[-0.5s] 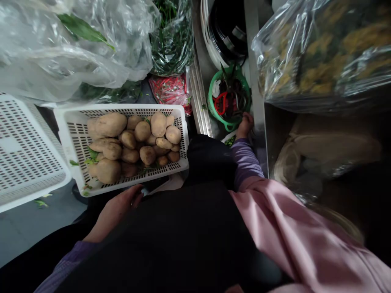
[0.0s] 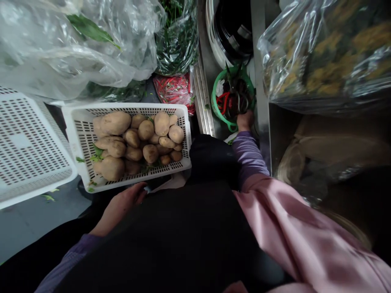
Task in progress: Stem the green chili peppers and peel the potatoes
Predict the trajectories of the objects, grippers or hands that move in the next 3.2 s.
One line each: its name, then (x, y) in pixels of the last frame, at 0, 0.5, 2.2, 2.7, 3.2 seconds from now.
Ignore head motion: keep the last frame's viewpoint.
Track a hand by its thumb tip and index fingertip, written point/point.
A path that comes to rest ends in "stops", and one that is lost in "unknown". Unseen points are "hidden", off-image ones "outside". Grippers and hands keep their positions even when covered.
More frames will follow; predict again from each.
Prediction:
metal vegetable peeler: hidden hidden (150, 168) (146, 164) (109, 164)
pink rubber glove: hidden hidden hidden (248, 100) (196, 123)

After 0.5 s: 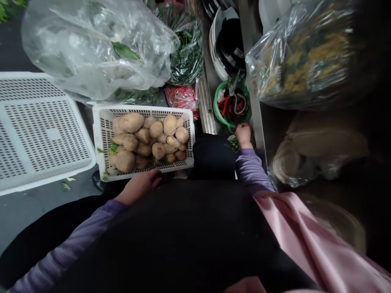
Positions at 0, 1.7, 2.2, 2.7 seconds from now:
metal vegetable peeler: hidden (159, 156) (157, 152) (132, 141)
pink rubber glove: hidden hidden (245, 105) (200, 113)
left hand: (158, 179)/(160, 177) (159, 163)/(158, 167) (158, 161)/(156, 165) (149, 154)/(149, 152)

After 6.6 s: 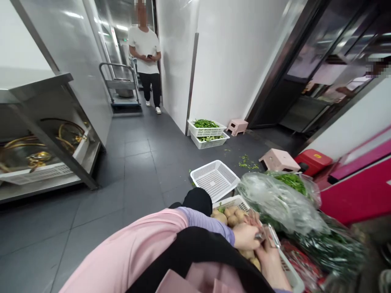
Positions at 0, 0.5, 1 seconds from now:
metal vegetable peeler: (271, 236) (276, 244) (282, 253)
pink rubber glove: (255, 226) (272, 231) (288, 224)

